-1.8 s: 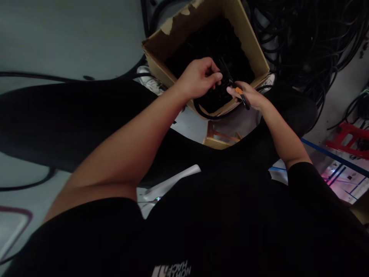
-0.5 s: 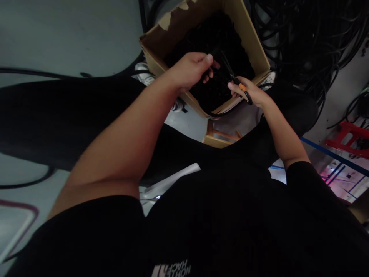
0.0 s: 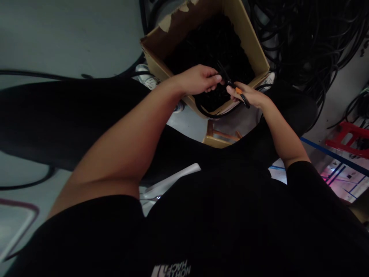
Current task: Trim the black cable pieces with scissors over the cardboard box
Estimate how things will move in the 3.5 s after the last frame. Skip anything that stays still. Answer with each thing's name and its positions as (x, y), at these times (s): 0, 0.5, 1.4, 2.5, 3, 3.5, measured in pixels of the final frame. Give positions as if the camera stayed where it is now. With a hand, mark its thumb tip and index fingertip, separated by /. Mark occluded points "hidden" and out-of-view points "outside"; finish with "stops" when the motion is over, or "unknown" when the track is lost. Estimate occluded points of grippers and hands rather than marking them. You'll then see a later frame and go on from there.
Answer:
left hand: (230, 80)/(218, 88) (225, 79)/(216, 74) (233, 72)/(221, 83) (225, 82)/(217, 85) (220, 73)/(220, 67) (219, 70)/(216, 76)

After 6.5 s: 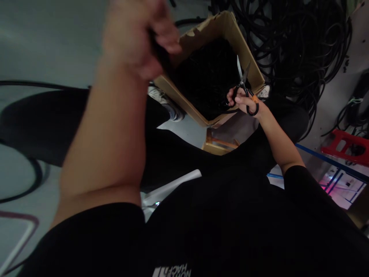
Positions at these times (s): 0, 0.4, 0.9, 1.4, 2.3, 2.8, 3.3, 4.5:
black and orange scissors: (243, 85) (234, 85) (228, 87) (221, 75) (193, 58) (198, 59) (201, 61) (227, 77)
long black cable: (176, 79) (212, 77) (209, 69) (193, 48) (161, 21) (168, 22) (173, 28) (206, 58)
left hand: (175, 17)/(184, 39) (229, 81)/(224, 82) (225, 69)/(219, 78) (208, 37)/(209, 58) outside/(181, 36) outside/(193, 40) outside/(192, 41) (225, 59)/(222, 71)
right hand: (227, 98)/(232, 95) (226, 103)/(217, 103) (231, 106)/(217, 110) (218, 84)/(216, 80) (219, 96)/(204, 76) (223, 98)/(199, 77) (219, 91)/(206, 68) (222, 66)/(215, 61)

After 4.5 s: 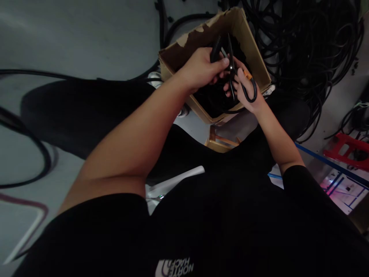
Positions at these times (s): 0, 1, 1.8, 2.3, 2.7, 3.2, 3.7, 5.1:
black and orange scissors: (235, 75) (239, 87) (237, 91) (239, 90) (238, 90) (237, 93) stops
long black cable: (215, 55) (202, 113) (203, 116) (206, 118) (203, 119) (210, 120) stops
left hand: (234, 58)/(230, 70) (224, 75)/(223, 75) (226, 84)/(225, 87) (232, 79)/(231, 81) (231, 79)/(228, 86) (231, 83)/(227, 90) (230, 87)/(227, 86) (226, 91)/(225, 96)
right hand: (230, 64)/(223, 59) (226, 86)/(227, 86) (221, 85)/(228, 94) (222, 86)/(228, 91) (224, 93)/(227, 92) (227, 99)/(229, 93) (225, 93)/(226, 96) (226, 101)/(229, 97)

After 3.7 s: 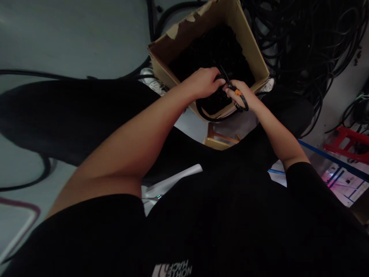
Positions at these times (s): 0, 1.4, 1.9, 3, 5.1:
long black cable: (204, 116) (206, 116) (204, 116) (214, 116) hidden
left hand: (227, 82)/(224, 80) (222, 86)/(222, 91) (226, 88)/(225, 85) (230, 73)/(222, 76) unknown
right hand: (222, 88)/(223, 91) (223, 97)/(226, 92) (216, 88)/(226, 92) (221, 90)/(223, 86) (219, 83)/(224, 84)

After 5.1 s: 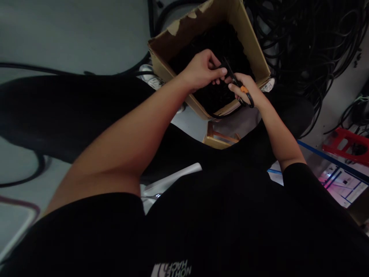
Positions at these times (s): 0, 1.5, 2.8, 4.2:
long black cable: hidden (199, 112) (215, 114) (208, 115)

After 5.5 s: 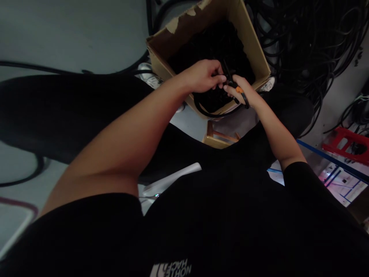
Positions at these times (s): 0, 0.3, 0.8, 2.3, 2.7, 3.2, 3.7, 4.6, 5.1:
black and orange scissors: (232, 83) (236, 86) (239, 78) (241, 81) (240, 83) (236, 89) (233, 86) stops
long black cable: (201, 110) (202, 110) (211, 115) (216, 111) (202, 108) (194, 106) (199, 112) stops
left hand: (228, 81)/(220, 78) (230, 80)/(220, 78) (232, 87)/(224, 81) (220, 77)/(221, 77) (216, 80)/(218, 84) (219, 77)/(213, 84) (230, 81)/(220, 87) stops
right hand: (214, 84)/(223, 86) (224, 90)/(227, 88) (220, 73)/(227, 78) (227, 83)/(231, 84) (227, 88)/(230, 86) (225, 94)/(228, 92) (222, 89)/(221, 86) (223, 89)/(222, 84) (220, 87)/(222, 84)

